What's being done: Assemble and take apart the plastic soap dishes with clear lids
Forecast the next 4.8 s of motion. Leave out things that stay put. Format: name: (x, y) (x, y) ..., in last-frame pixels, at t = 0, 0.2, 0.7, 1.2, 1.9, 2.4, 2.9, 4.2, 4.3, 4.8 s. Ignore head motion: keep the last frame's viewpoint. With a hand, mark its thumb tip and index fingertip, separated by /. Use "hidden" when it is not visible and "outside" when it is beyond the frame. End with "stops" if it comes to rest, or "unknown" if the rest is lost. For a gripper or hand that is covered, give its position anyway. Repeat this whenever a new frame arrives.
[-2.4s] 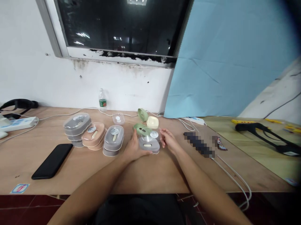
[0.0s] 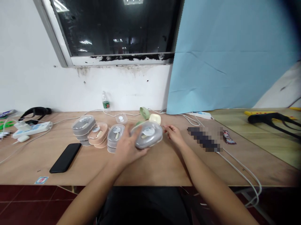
gray soap dish: (149, 136) (109, 118) (96, 128) stops
clear lid with round sticker: (149, 133) (107, 114) (96, 124) stops
green slotted soap tray: (136, 128) (136, 128) (136, 128) (136, 128) (139, 129) (136, 127) (136, 127) (154, 121) (155, 121) (156, 123)
cream soap dish base: (155, 118) (155, 118) (155, 118) (155, 118) (152, 118) (156, 120) (158, 126) (163, 142) (163, 142) (151, 136)
left hand: (145, 148)/(140, 126) (115, 130)/(99, 114) (103, 129)/(92, 123) (154, 144)/(152, 133) (145, 139)/(144, 136) (145, 139)/(142, 132) (141, 137)/(138, 128) (155, 147)/(157, 140) (156, 148)/(157, 142) (151, 140)/(149, 136)
right hand: (164, 126)/(163, 128) (160, 129)/(159, 130) (155, 131)/(154, 131) (148, 122)/(147, 121) (148, 122)/(148, 117) (152, 125)/(152, 120) (160, 134)/(157, 129) (162, 122)/(162, 121) (163, 122)/(162, 121) (164, 121)/(162, 127)

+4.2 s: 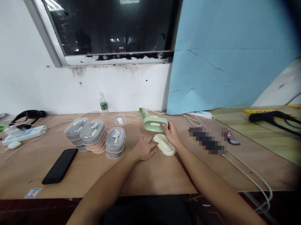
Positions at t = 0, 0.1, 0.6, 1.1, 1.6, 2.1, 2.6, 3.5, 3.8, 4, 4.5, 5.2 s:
green slotted soap tray: (156, 124) (156, 125) (157, 127) (151, 136) (150, 138) (148, 142) (149, 142) (151, 138) (152, 139) (152, 140) (153, 141) (152, 129)
cream soap dish base: (165, 145) (165, 145) (152, 139) (151, 140) (150, 143) hidden hidden (151, 143) (152, 144) (153, 145) (153, 146) (153, 134)
clear lid with round sticker: (120, 120) (120, 120) (120, 120) (120, 120) (120, 120) (120, 120) (132, 122) (145, 118) (151, 135) (151, 136) (152, 137) (151, 128)
left hand: (157, 151)/(159, 143) (158, 152)/(159, 145) (152, 144)/(150, 139) (152, 142)/(142, 128) (141, 139)/(145, 134) (148, 141)/(146, 135) (151, 148)/(148, 134) (152, 148)/(142, 129) unknown
right hand: (164, 124)/(163, 123) (165, 124)/(163, 122) (165, 123)/(163, 129) (155, 132)/(158, 138) (155, 132)/(157, 138) (126, 126)/(124, 123) (135, 126)/(136, 125) (153, 121)/(153, 119) (161, 129)/(160, 133) (160, 132)/(158, 131) (156, 135)/(155, 134) (159, 124)/(158, 124)

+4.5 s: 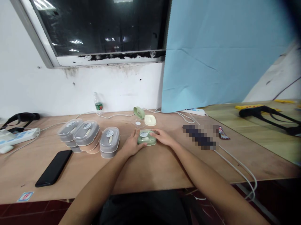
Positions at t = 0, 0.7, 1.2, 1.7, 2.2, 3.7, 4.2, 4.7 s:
green slotted soap tray: (147, 139) (145, 128) (112, 132) (107, 133) stops
green slotted soap tray: (139, 112) (139, 112) (139, 112) (139, 112) (139, 112) (140, 113) (144, 117) (145, 124)
cream soap dish base: (147, 144) (146, 132) (112, 139) (107, 139) stops
cream soap dish base: (150, 120) (150, 120) (150, 120) (150, 120) (148, 120) (149, 141) stops
clear lid with round sticker: (146, 135) (144, 126) (112, 128) (107, 129) stops
clear lid with round sticker: (138, 123) hidden hidden (128, 118) (136, 126) stops
left hand: (146, 145)/(140, 130) (147, 139)/(133, 123) unknown
right hand: (150, 134)/(149, 132) (152, 123)/(152, 123) (117, 120)/(118, 125) (125, 113)/(125, 116) (143, 125)/(144, 121) (144, 116)/(145, 112) (148, 121)/(147, 120) unknown

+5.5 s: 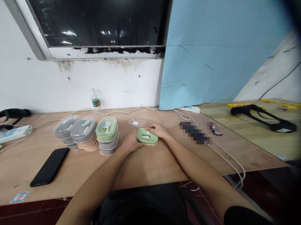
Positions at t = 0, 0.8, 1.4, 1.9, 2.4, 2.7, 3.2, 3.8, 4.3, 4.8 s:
green slotted soap tray: (147, 136) (146, 134) (143, 132) (142, 132) (143, 132) (142, 132) (141, 132) (141, 131) (142, 131) (141, 128)
cream soap dish base: (148, 141) (146, 139) (144, 137) (143, 137) (144, 137) (143, 137) (142, 137) (142, 136) (142, 136) (141, 132)
clear lid with round sticker: (136, 122) (146, 123) (150, 124) (151, 117) (143, 127) (142, 127) (140, 129) (140, 128) (141, 128) (140, 126)
right hand: (146, 129)/(147, 130) (156, 127)/(153, 126) (157, 130)/(154, 127) (155, 124)/(158, 121) (154, 121)/(152, 126) (151, 122)/(153, 131) (148, 127)/(152, 132) (148, 130)/(147, 128) (148, 131)/(146, 124) (145, 134)/(147, 124)

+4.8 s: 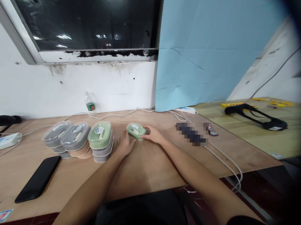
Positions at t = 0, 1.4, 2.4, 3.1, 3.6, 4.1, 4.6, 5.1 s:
green slotted soap tray: (136, 132) (128, 131) (128, 131) (130, 134) (130, 132) (129, 125) (129, 125) (135, 126)
cream soap dish base: (136, 136) (129, 135) (129, 135) (130, 137) (130, 135) (131, 129) (144, 115) (146, 117)
clear lid with round sticker: (135, 129) (128, 128) (128, 128) (138, 124) (143, 122) (127, 119) stops
left hand: (134, 140)/(127, 130) (147, 155)/(148, 144) (142, 149)/(142, 143) (135, 142)/(129, 131) (136, 141)/(133, 134) (132, 132)/(131, 126) (131, 132)/(131, 126) (136, 137)/(136, 128)
right hand: (141, 137)/(142, 127) (142, 137)/(142, 128) (139, 135)/(139, 126) (142, 126)/(141, 129) (141, 128)/(141, 126) (137, 131)/(137, 128) (145, 127)/(144, 128) (150, 124)/(147, 125)

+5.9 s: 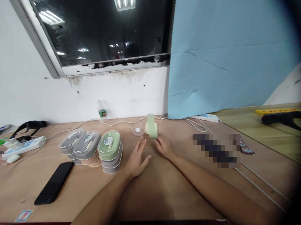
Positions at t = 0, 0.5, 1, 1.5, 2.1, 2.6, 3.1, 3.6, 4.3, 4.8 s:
green slotted soap tray: (110, 146) (110, 146) (112, 142) (115, 142) (157, 158) (151, 149) (147, 146) (148, 145) (153, 147) (149, 150)
green slotted soap tray: (152, 126) (164, 126) (144, 129) stops
cream soap dish base: (110, 151) hidden hidden hidden hidden (154, 153) (150, 149) (151, 147) (158, 148) (154, 150)
cream soap dish base: (148, 128) (148, 128) (151, 126) (176, 125) (157, 127) stops
clear lid with round sticker: (109, 141) (109, 141) (111, 138) (115, 139) (156, 153) (148, 146) (142, 143) (141, 140) (131, 131) (129, 131)
left hand: (150, 156)/(147, 140) (133, 144)/(127, 133) (120, 146)/(119, 135) (120, 148)/(117, 136) (161, 169)/(161, 152) (152, 155)/(148, 142) (144, 144)/(144, 140) (142, 143)/(144, 140) (136, 132)/(134, 130) (128, 129)/(123, 128)
right hand: (155, 140)/(153, 141) (168, 133)/(165, 129) (158, 132)/(156, 132) (179, 131)/(176, 131) (163, 134)/(160, 129) (160, 136)/(157, 130) (156, 139)/(153, 139) (157, 136)/(155, 136) (156, 135)/(154, 138) (155, 137)/(154, 140)

